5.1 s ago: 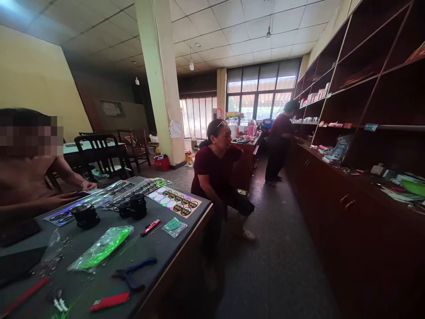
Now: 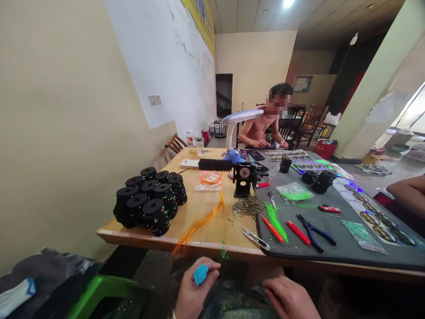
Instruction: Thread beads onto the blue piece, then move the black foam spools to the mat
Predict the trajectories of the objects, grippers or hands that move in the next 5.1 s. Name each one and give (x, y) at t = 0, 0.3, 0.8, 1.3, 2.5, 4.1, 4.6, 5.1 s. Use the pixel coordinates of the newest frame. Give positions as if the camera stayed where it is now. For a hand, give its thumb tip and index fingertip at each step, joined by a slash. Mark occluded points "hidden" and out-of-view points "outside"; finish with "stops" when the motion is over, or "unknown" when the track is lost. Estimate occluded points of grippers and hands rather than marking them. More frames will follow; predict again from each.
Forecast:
blue bead-threader piece: (201, 274) (228, 268) (239, 265) (231, 245) (223, 231) (225, 251) hidden hidden
left hand: (217, 272)/(219, 271) (235, 260)/(240, 260) (241, 255)/(245, 256) (244, 242)/(242, 247) (238, 230)/(236, 228) (241, 250)/(241, 254) unknown
right hand: (264, 284)/(260, 286) (266, 281)/(261, 278) (279, 297)/(274, 300) (265, 266)/(259, 269) (234, 231)/(236, 240) (250, 272)/(249, 279) (287, 227)/(286, 232) (284, 222)/(282, 225)

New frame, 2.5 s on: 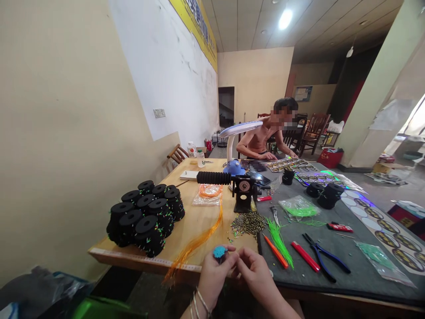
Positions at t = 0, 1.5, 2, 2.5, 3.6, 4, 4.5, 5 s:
blue bead-threader piece: (220, 253) (220, 280) hidden hidden (241, 278) (240, 277) (229, 271) (228, 275)
plain red lighter: (305, 256) (305, 256) (305, 256) (305, 256) (305, 256) (305, 256) (305, 256) (299, 248)
left hand: (236, 253)/(234, 250) (238, 279)/(239, 283) unknown
right hand: (232, 255)/(234, 264) (249, 307)/(249, 316) (292, 249)/(291, 255) (288, 242)/(286, 246) (257, 269)/(261, 276) (256, 271)/(260, 278) (273, 238)/(275, 242) (303, 249)/(302, 253)

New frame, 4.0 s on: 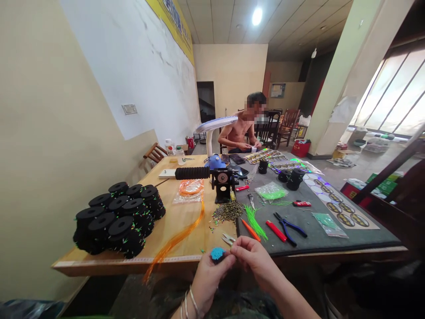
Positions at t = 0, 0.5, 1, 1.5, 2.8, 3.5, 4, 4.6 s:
blue bead-threader piece: (217, 254) (208, 251) (207, 255) (210, 253) (211, 255) (211, 254) (212, 255) (211, 258)
plain red lighter: (276, 230) (276, 230) (272, 225) (250, 268) (235, 265) (235, 262) (272, 224) (276, 228)
left hand: (237, 255)/(232, 262) (223, 248)/(222, 251) (223, 250)/(224, 251) (224, 247)/(224, 248) (229, 248)/(227, 249) (227, 247)/(227, 248) (225, 250)/(224, 252) (229, 252)/(228, 251)
right hand: (230, 246)/(235, 252) (249, 219)/(251, 223) (273, 225)/(273, 228) (248, 243)/(244, 266) (234, 243)/(232, 270) (237, 242)/(233, 268) (272, 224)/(273, 226) (236, 251)/(234, 262)

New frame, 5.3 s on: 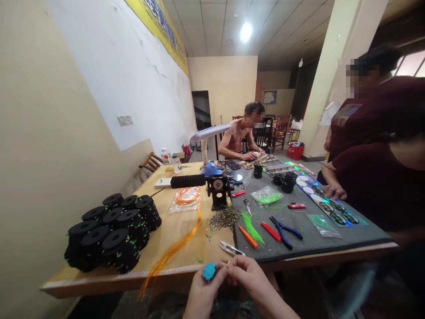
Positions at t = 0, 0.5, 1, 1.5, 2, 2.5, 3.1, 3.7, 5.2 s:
right hand: (225, 267)/(231, 273) (244, 265)/(244, 269) (271, 249)/(270, 252) (260, 261)/(260, 267) (235, 284)/(234, 294) (235, 282)/(233, 292) (234, 282)/(233, 292) (235, 281)/(233, 291) (244, 276)/(243, 284)

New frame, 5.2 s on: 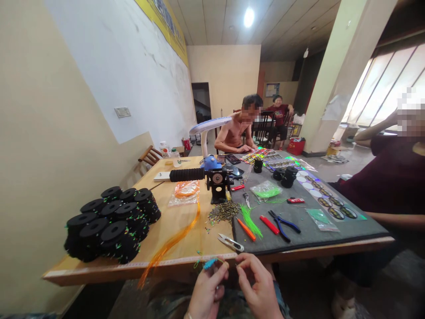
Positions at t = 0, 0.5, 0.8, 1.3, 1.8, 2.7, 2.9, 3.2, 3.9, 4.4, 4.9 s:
blue bead-threader piece: (210, 264) (195, 265) (176, 284) (180, 289) (183, 280) (202, 255) (197, 254) (202, 258) (205, 266) (199, 265) (202, 257)
left hand: (227, 263)/(226, 262) (210, 263)/(210, 262) (195, 276)/(195, 279) (198, 280)/(199, 289) (201, 276)/(201, 282) (217, 254)/(216, 259) (214, 251)/(215, 257) (218, 256)/(217, 261) (219, 265)/(217, 272) (214, 264)/(213, 268) (217, 260)/(220, 261)
right hand: (242, 268)/(240, 275) (268, 244)/(269, 250) (261, 254)/(260, 249) (210, 273)/(211, 270) (212, 265)/(211, 276) (249, 237)/(245, 245) (251, 239)/(247, 245) (228, 249)/(224, 253) (238, 234)/(233, 238) (228, 243)/(227, 246) (220, 255)/(221, 240)

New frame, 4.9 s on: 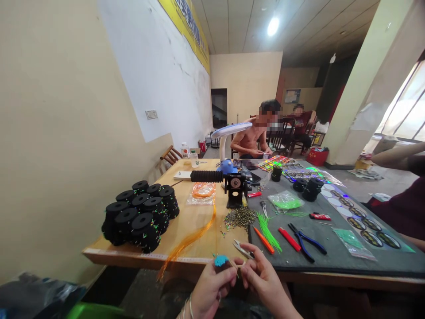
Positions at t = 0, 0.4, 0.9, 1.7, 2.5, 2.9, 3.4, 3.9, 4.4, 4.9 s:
left hand: (237, 267)/(238, 269) (239, 266)/(238, 271) (235, 262)/(234, 267) (235, 265)/(232, 263) (236, 265)/(233, 266) (236, 265)/(233, 264) (235, 265)/(233, 265) (235, 264)/(234, 265) (236, 265)/(234, 265) (235, 263)/(231, 260)
right hand: (240, 263)/(238, 247) (238, 266)/(236, 258) (240, 265)/(244, 275) (233, 277)/(235, 288) (232, 277)/(236, 286) (233, 277)/(236, 287) (233, 277)/(236, 287) (233, 277)/(236, 287) (233, 276)/(236, 287) (235, 269)/(235, 280)

